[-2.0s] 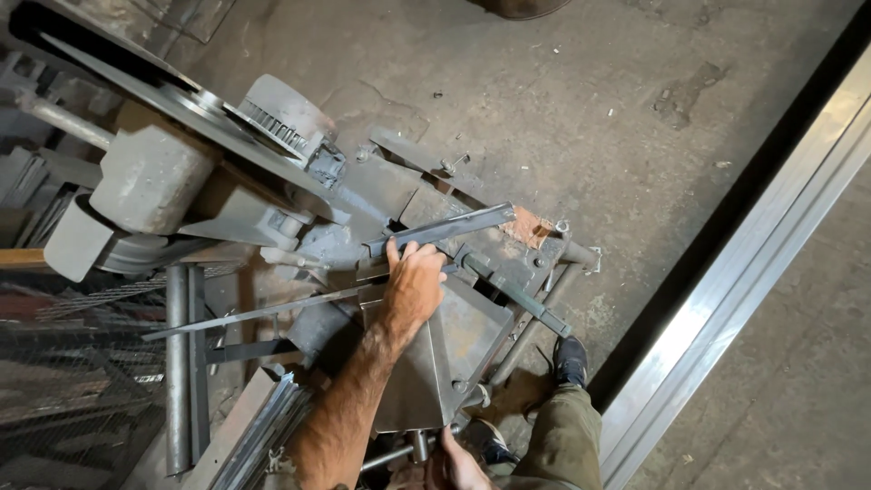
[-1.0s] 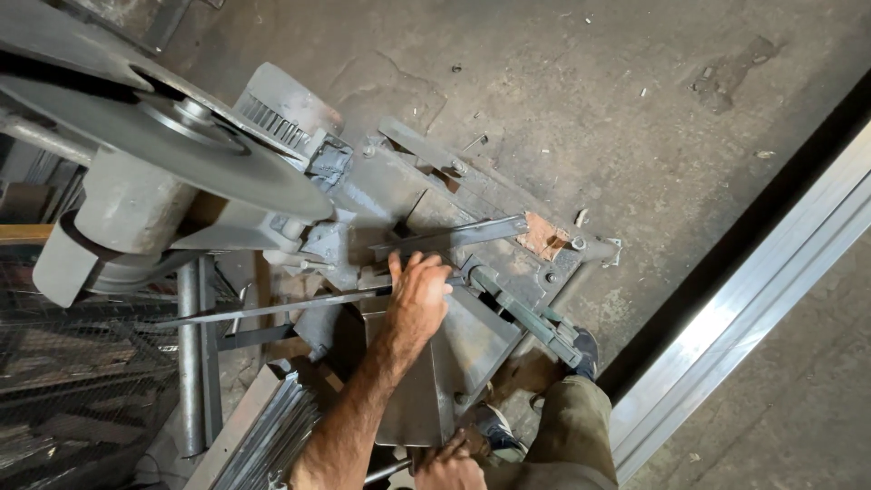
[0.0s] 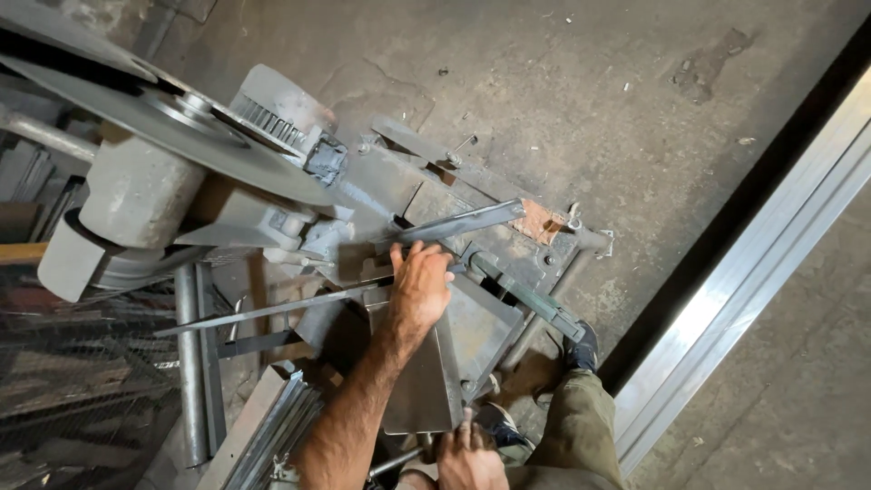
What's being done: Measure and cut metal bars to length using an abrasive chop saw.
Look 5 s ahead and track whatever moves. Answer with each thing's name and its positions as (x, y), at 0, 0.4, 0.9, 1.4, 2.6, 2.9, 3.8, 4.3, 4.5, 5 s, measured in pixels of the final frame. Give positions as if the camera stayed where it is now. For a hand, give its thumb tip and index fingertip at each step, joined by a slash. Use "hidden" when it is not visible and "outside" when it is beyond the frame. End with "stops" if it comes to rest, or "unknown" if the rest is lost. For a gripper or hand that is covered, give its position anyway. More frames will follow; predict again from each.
steel vise T-handle: (427, 448) (423, 437) (434, 433) (446, 434) (437, 439) (437, 439) (441, 449) (445, 448) (453, 439) hidden
left hand: (446, 275)/(451, 265) (448, 268)/(452, 258) (453, 262)/(456, 252) (457, 259)/(458, 253) (466, 256)/(463, 248) (466, 247)/(466, 249) (387, 388)/(405, 390) (345, 404)/(378, 428) (349, 405)/(384, 433) outside/(441, 473)
right hand: outside/(466, 455) (401, 457)/(457, 422) (426, 444)/(434, 431) (434, 436)/(446, 420) (441, 381)/(471, 333) (482, 379)/(478, 349) (495, 370)/(493, 355) (530, 357)/(545, 336) (534, 347)/(544, 327) (541, 336)/(518, 338)

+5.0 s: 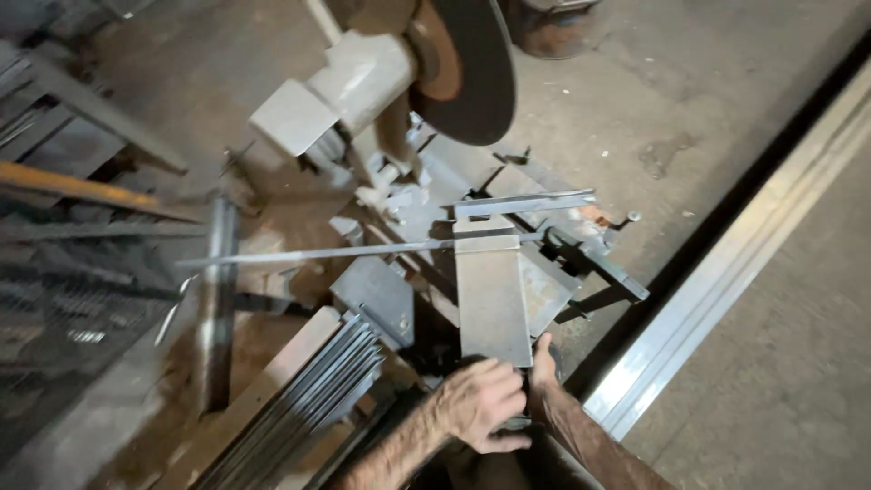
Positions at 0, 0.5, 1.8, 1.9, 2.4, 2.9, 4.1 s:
short dark steel angle bar: (524, 204) (524, 204) (494, 167) (537, 166) (600, 125) (597, 109) (515, 152)
gray chop saw head with disc and lever: (422, 54) (422, 54) outside outside (501, 5) (499, 62) (448, 77)
left hand: (521, 418)/(499, 397) (519, 415)/(508, 385) outside outside (704, 171)/(597, 183) (656, 245)/(593, 252) (533, 264)/(557, 317)
right hand: (548, 330)/(521, 334) (526, 350)/(511, 357) (547, 166)/(564, 165) (571, 156)/(584, 163) (629, 130)/(610, 142) (612, 114)/(599, 122) (545, 138)/(518, 143)

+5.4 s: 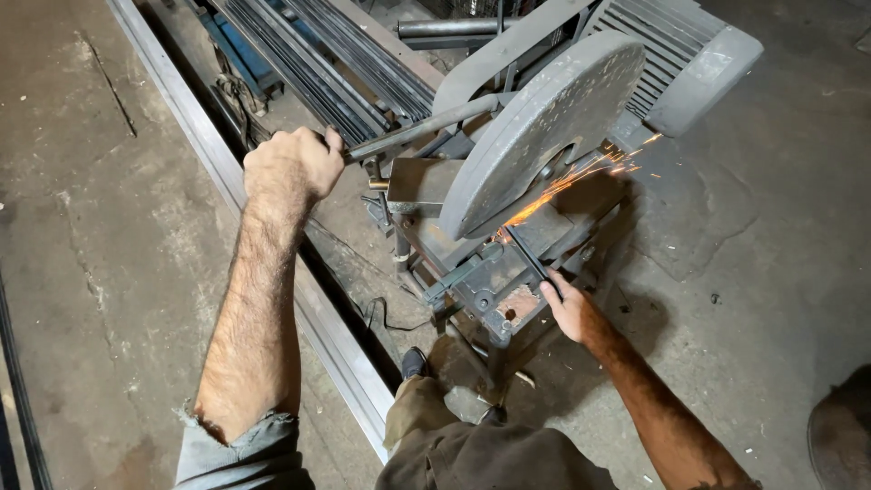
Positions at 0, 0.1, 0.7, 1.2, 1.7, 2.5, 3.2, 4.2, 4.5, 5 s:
right hand: (544, 284)/(547, 268) (543, 284)/(547, 270) (540, 293)/(555, 277) (542, 298)/(555, 274) (544, 300)/(559, 272) stops

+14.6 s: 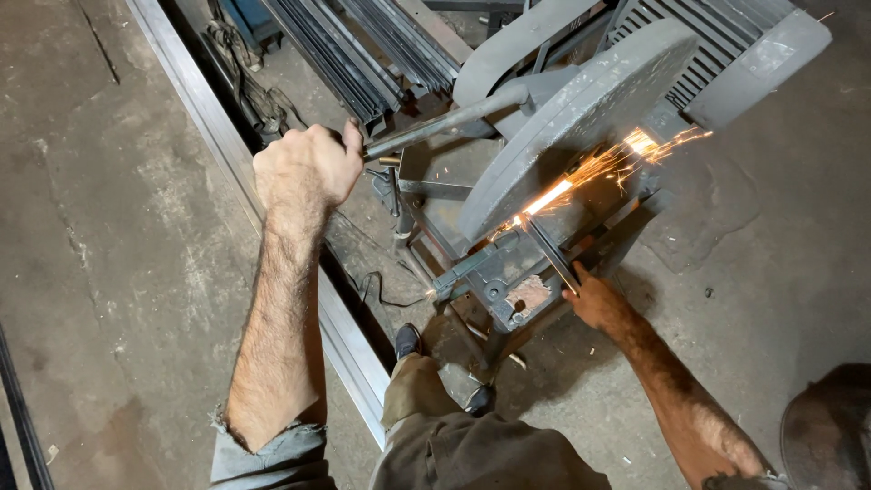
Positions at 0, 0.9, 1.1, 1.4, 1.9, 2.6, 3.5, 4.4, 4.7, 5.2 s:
left hand: (351, 121)/(319, 165) (351, 121)/(322, 166) (352, 122)/(322, 163) (352, 122)/(323, 163) (352, 123)/(320, 169) (350, 125)/(321, 172) (365, 125)/(321, 181) (372, 123)/(338, 176) stops

